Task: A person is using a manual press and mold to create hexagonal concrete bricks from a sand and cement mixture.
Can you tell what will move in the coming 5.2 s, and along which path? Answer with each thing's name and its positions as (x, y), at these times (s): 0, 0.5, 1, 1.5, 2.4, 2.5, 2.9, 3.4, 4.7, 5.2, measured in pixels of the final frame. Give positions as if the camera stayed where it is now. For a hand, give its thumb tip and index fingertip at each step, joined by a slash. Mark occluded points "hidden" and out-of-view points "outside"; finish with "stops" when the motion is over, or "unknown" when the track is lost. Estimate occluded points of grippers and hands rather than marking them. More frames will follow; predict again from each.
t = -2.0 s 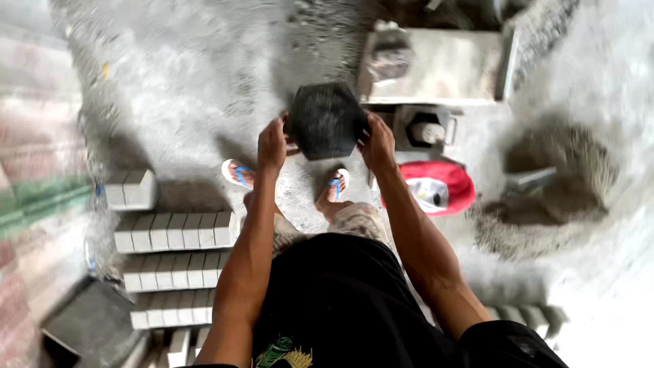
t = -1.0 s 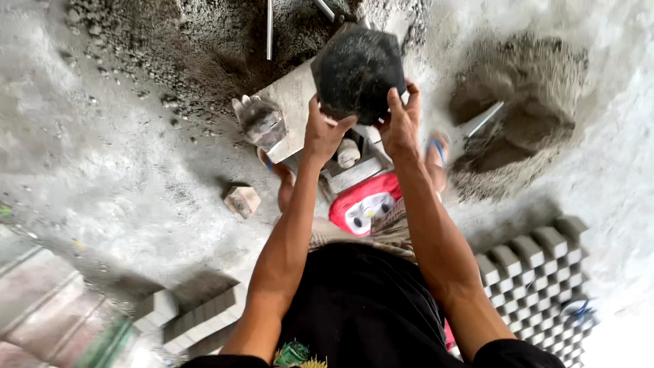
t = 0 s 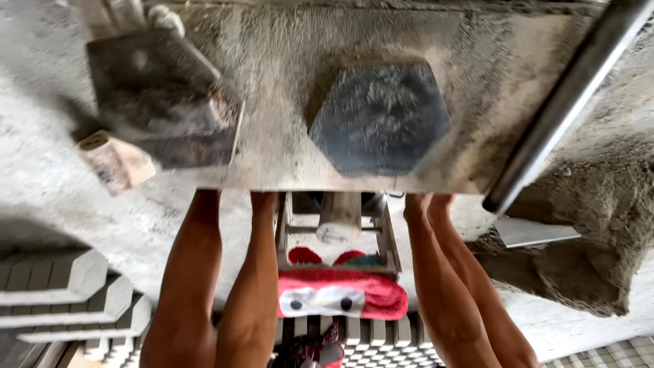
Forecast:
square steel mold with hexagonal cavity: (332, 204) (356, 274) (408, 106) (401, 120) (380, 179) stops
left hand: (271, 177)/(273, 180) (244, 253)/(251, 242) (242, 132)/(227, 125) (307, 142)/(255, 108) outside outside outside unknown
right hand: (404, 191)/(416, 180) (525, 264)/(493, 271) (604, 76)/(553, 89) (586, 79)/(537, 90) outside/(550, 272) unknown

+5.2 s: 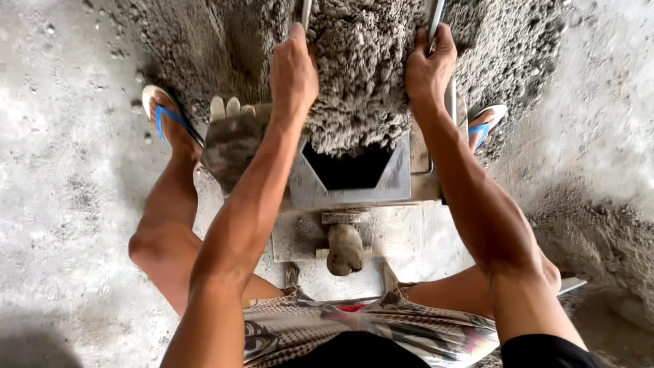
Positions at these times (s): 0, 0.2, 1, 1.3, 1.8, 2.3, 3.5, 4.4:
small metal scraper plate: (306, 15) (310, 46) (330, 100) (352, 83) (314, 94) (318, 76) (310, 54) (314, 54)
small metal scraper plate: (434, 18) (433, 52) (364, 103) (368, 223) (350, 120) (412, 155) (385, 45) (394, 41)
left hand: (301, 41)/(304, 37) (310, 63)/(303, 51) (333, 143)/(324, 121) (326, 104)/(333, 87) (316, 138)/(299, 114) (305, 111)/(294, 89) (296, 52)/(285, 45) (192, 233)/(163, 219)
right hand: (420, 39)/(416, 36) (423, 58)/(420, 68) (379, 130)/(377, 104) (406, 179)/(386, 190) (387, 108)/(383, 102) (427, 148)/(429, 153) (404, 48)/(408, 47) (151, 224)/(145, 214)

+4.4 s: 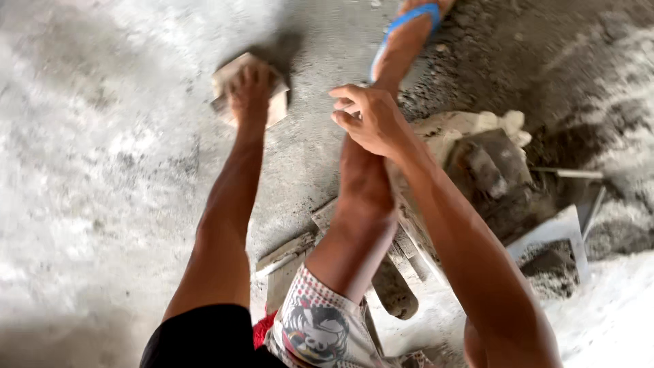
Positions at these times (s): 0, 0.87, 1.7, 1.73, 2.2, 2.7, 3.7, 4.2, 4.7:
wooden hexagonal tamper: (250, 92) (571, 292) (533, 274) (531, 272) (526, 259) (528, 256) (523, 263) (535, 278) (369, 92)
steel pipe: hidden (531, 297) (594, 353) (597, 357) outside (544, 330) (545, 310) (544, 289) (544, 289)
left hand: (265, 105)/(267, 65) (571, 320)/(597, 286) (510, 279)/(597, 277) (509, 274)/(589, 263) (501, 242)/(540, 230) (511, 240)/(551, 234) (508, 271)/(553, 254) (523, 278)/(564, 263) (376, 90)/(373, 48)
right hand: (336, 115)/(335, 94) (534, 293)/(542, 297) unknown

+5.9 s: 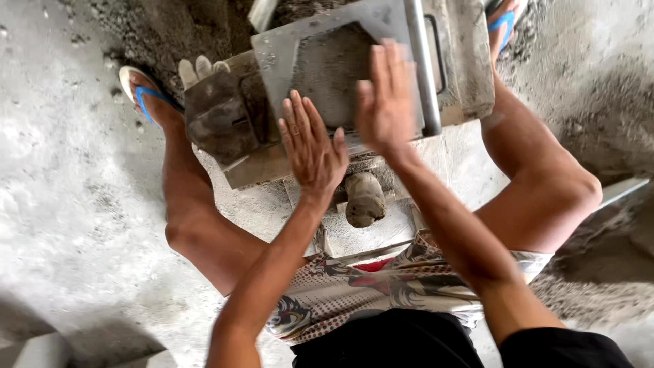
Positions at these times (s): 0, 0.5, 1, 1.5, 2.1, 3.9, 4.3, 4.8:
wide metal screed plate: (622, 190) (622, 190) (612, 232) (545, 203) outside (342, 63) (309, 95) (403, 5)
left hand: (344, 122)/(304, 95) outside outside outside/(641, 141) outside (256, 144)/(229, 116) (251, 122)/(233, 88) (293, 74)/(279, 39)
right hand: (371, 73)/(384, 37) (629, 148)/(653, 167) (601, 230)/(602, 225) (557, 196)/(538, 207) outside (400, 17)/(387, 21) (312, 83)/(317, 33) outside

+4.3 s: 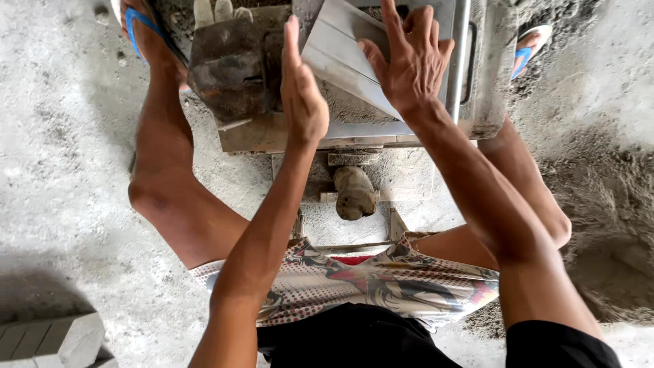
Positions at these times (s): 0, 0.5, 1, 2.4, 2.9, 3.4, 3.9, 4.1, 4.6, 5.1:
wide metal screed plate: (358, 56) outside (464, 57) (466, 47) (324, 25) outside (580, 235) (585, 228) stops
dark metal hexagonal press lid: (229, 70) (229, 70) (229, 70) (229, 70) (229, 70) (229, 70) (229, 70) (229, 70) (229, 70) (242, 66)
left hand: (291, 67)/(279, 25) (342, 31)/outside (336, 25)/outside (330, 16)/outside (319, 16)/outside outside (647, 187)/(651, 172) outside (264, 18)/(255, 13) (273, 81)/(245, 50)
right hand: (361, 46)/outside outside (470, 62)/(489, 63) (490, 50)/(494, 61) (334, 64)/(338, 78) outside (585, 242)/(608, 237) (632, 191)/outside (339, 41)/(331, 25) (317, 51)/(309, 39)

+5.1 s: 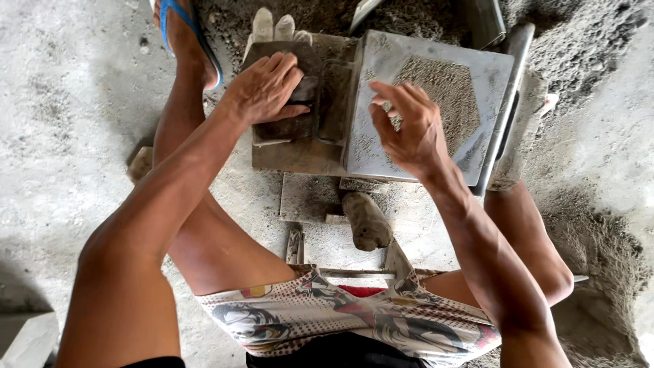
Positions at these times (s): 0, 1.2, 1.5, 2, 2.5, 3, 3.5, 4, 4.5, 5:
steel pipe: (504, 107) (482, 103) (476, 119) (592, 128) (437, 159) (436, 165) (431, 206) (429, 159) (427, 171) (439, 183)
dark metal hexagonal press lid: (281, 90) (444, 110) (442, 110) (427, 109) (424, 113) (429, 115) (433, 111) (434, 109) (433, 117) (436, 114)
left hand: (309, 110)/(288, 75) (451, 135)/(443, 100) (452, 134)/(442, 100) (454, 136)/(452, 78) (403, 129)/(398, 80) (412, 128)/(405, 82) (403, 127)/(401, 81) (403, 129)/(399, 84) (400, 130)/(393, 92) (415, 153)/(398, 93)
right hand: (377, 102)/(371, 89) (503, 147)/(501, 133) (484, 172)/(481, 161) (598, 161)/(574, 167) (442, 137)/(438, 152) (434, 150)/(422, 169) (443, 193)/(431, 200) (431, 152)/(415, 172) (430, 158)/(415, 177) (440, 173)/(427, 191)

